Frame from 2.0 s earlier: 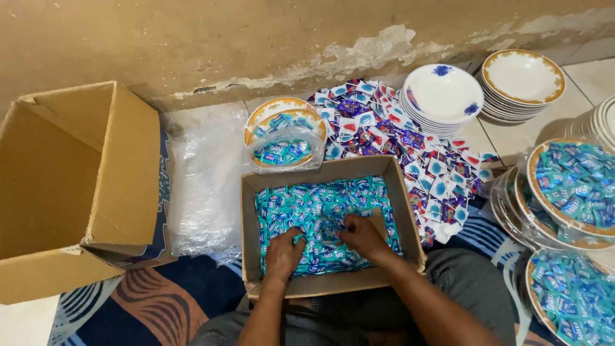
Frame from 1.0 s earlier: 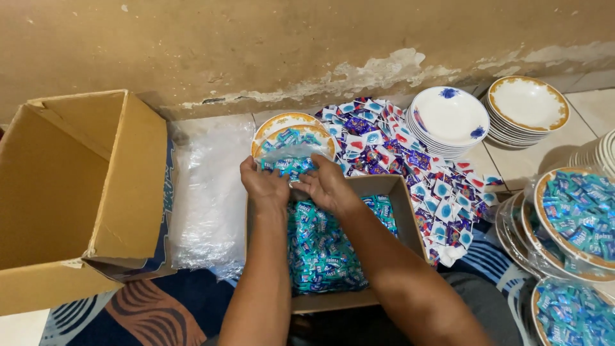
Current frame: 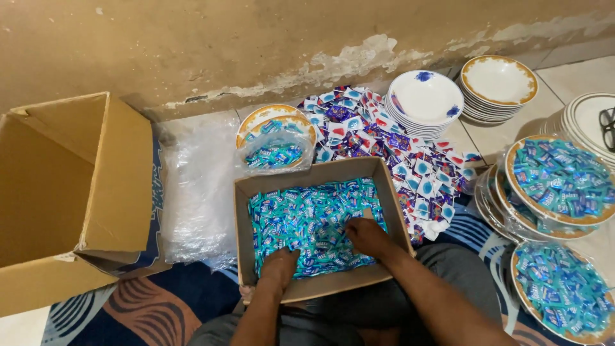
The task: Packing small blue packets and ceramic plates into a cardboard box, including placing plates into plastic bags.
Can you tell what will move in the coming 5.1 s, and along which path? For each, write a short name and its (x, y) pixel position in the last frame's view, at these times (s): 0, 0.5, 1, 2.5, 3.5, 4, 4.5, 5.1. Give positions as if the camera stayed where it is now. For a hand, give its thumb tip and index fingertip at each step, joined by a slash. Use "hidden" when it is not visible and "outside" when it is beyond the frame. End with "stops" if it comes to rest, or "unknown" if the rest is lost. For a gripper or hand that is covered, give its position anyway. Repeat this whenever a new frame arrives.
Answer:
handful of blue packets: hidden (251, 231) hidden (282, 235) (279, 227) (256, 195) hidden hidden
handful of blue packets: hidden hidden hidden (349, 230) (348, 227) (302, 194) hidden hidden
left hand: (289, 265)/(299, 258) (255, 231)/(256, 227) (272, 258)/(279, 259) (285, 230)/(287, 233) (270, 225)/(275, 211) (232, 186)/(248, 181) (240, 147)/(250, 144) (289, 257)/(299, 250)
right hand: (347, 227)/(345, 228) (353, 239)/(343, 235) (352, 240)/(346, 239) (349, 232)/(345, 226) (351, 201)/(334, 216) (325, 165)/(295, 180) (327, 142)/(301, 151) (344, 228)/(342, 230)

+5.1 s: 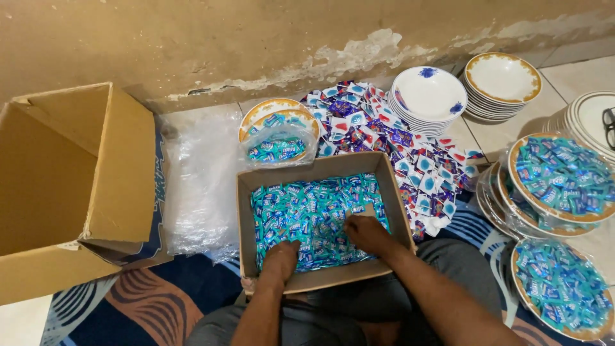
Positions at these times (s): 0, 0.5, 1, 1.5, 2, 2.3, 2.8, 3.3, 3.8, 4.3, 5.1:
handful of blue packets: hidden hidden hidden hidden (280, 237) (285, 235) (292, 233) (287, 231) (270, 237) (262, 183) hidden
handful of blue packets: hidden hidden hidden hidden hidden hidden (356, 219) (353, 229) (350, 230) (304, 185) hidden
left hand: (290, 254)/(300, 246) (284, 237)/(285, 240) (279, 231)/(279, 229) (305, 253)/(303, 252) (279, 233)/(280, 237) (298, 269)/(300, 266) (296, 235)/(296, 240) (284, 230)/(291, 218) (265, 222)/(273, 221) (247, 163)/(254, 170) (283, 244)/(284, 234)
right hand: (346, 225)/(344, 227) (341, 248)/(327, 234) (349, 247)/(337, 248) (344, 239)/(338, 234) (344, 254)/(346, 249) (345, 225)/(345, 225) (357, 203)/(347, 210) (353, 249)/(354, 247) (346, 229)/(349, 237) (312, 156)/(294, 171) (349, 205)/(345, 206)

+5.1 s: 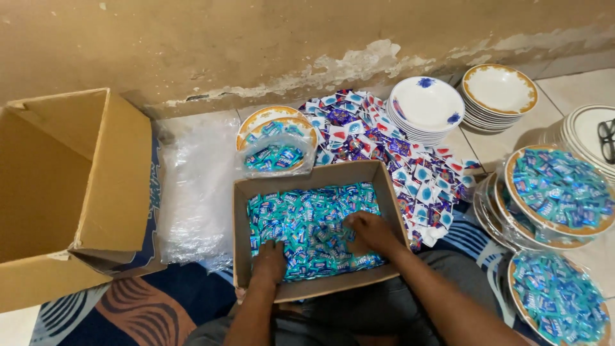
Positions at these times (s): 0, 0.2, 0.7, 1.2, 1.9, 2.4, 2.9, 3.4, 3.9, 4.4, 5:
handful of blue packets: hidden hidden (252, 234) (258, 234) (269, 233) (277, 240) (284, 246) (265, 237) (262, 153) hidden hidden
handful of blue packets: hidden hidden hidden (345, 228) (352, 230) (350, 229) (345, 234) (339, 240) (285, 151) hidden hidden
left hand: (281, 255)/(282, 243) (286, 257)/(294, 258) (257, 235)/(252, 225) (293, 273)/(300, 260) (256, 222)/(264, 224) (290, 271)/(296, 266) (283, 240)/(294, 236) (253, 215)/(261, 227) (244, 121)/(243, 128) (238, 167)/(214, 166) (227, 141)/(229, 140)
right hand: (348, 217)/(344, 217) (348, 229)/(345, 228) (355, 248)/(347, 245) (345, 233)/(347, 234) (358, 244)/(353, 237) (358, 227)/(350, 222) (355, 237)/(349, 233) (344, 230)/(333, 235) (300, 120)/(294, 135) (315, 147)/(323, 141) (305, 122)/(301, 120)

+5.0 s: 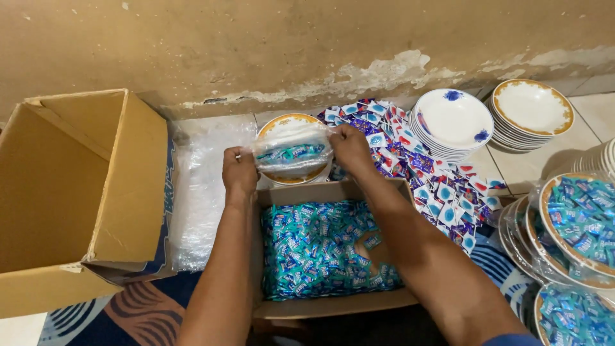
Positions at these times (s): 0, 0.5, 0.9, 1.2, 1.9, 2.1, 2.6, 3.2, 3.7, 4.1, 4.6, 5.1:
clear plastic bag holding a gold-rimmed plate and blue packets: (292, 152) (297, 171) (298, 175) (298, 175) (298, 175) (298, 175) (298, 175) (298, 175) (298, 175) (298, 175) (302, 170) (294, 170)
handful of blue packets: hidden hidden hidden hidden (287, 254) (293, 262) (306, 269) (294, 258) (283, 228) (277, 172) hidden hidden
handful of blue packets: hidden hidden hidden hidden (346, 268) (349, 258) (359, 251) (347, 246) (335, 241) (310, 171) hidden hidden
left hand: (246, 152)/(248, 150) (258, 185)/(260, 185) (307, 271)/(306, 248) (313, 290)/(312, 289) (281, 250)/(276, 246) (286, 256)/(290, 245) (309, 267)/(310, 270) (277, 241)/(290, 246) (281, 209)/(285, 200) (257, 145)/(270, 144) (267, 154)/(274, 147) (272, 183)/(288, 177)
right hand: (329, 137)/(324, 134) (333, 176)/(333, 163) (352, 235)/(345, 233) (351, 266)/(346, 258) (350, 273)/(338, 262) (351, 259)/(341, 249) (366, 235)/(354, 237) (364, 264)/(365, 270) (337, 234)/(324, 227) (329, 137)/(325, 154) (376, 202)/(351, 209) (353, 260)/(343, 245)

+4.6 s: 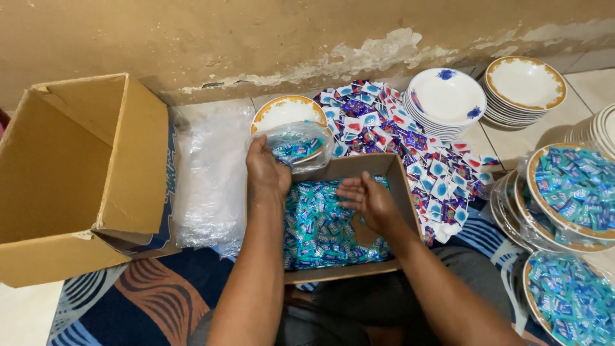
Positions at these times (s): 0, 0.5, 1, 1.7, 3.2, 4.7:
left hand: (261, 129)/(268, 124) (267, 156)/(281, 151) (308, 264)/(312, 260) (295, 227)/(296, 216) (281, 220)/(285, 220) (291, 214)/(292, 213)
right hand: (367, 174)/(344, 183) (348, 233)/(338, 219) (351, 232)/(344, 228) (359, 215)/(349, 214) (359, 214)/(353, 221) (358, 161)/(338, 161)

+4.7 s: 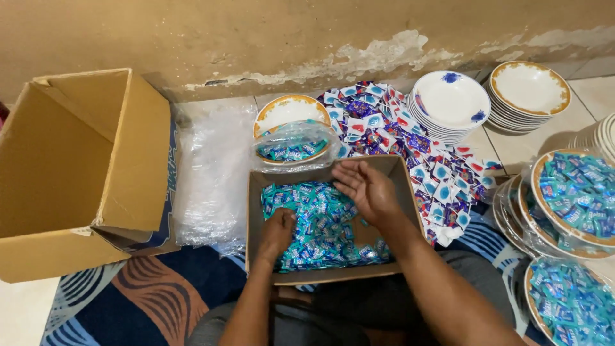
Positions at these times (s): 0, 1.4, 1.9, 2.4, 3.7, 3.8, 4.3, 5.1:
handful of blue packets: hidden hidden (300, 239) (295, 230) (270, 200) (269, 183) hidden hidden
handful of blue packets: hidden hidden (359, 231) hidden (326, 206) (309, 184) hidden hidden
left hand: (293, 214)/(293, 213) (315, 269)/(323, 256) (311, 235)/(304, 243) (272, 213)/(292, 214) (246, 179)/(262, 183) (248, 160)/(262, 169) (252, 139)/(268, 140) (313, 240)/(300, 239)
right hand: (362, 162)/(342, 161) (348, 263)/(344, 259) (356, 218)/(354, 225) (356, 239)/(362, 239) (324, 188)/(320, 195) (320, 152)/(305, 171) (339, 128)/(314, 141) (366, 219)/(359, 220)

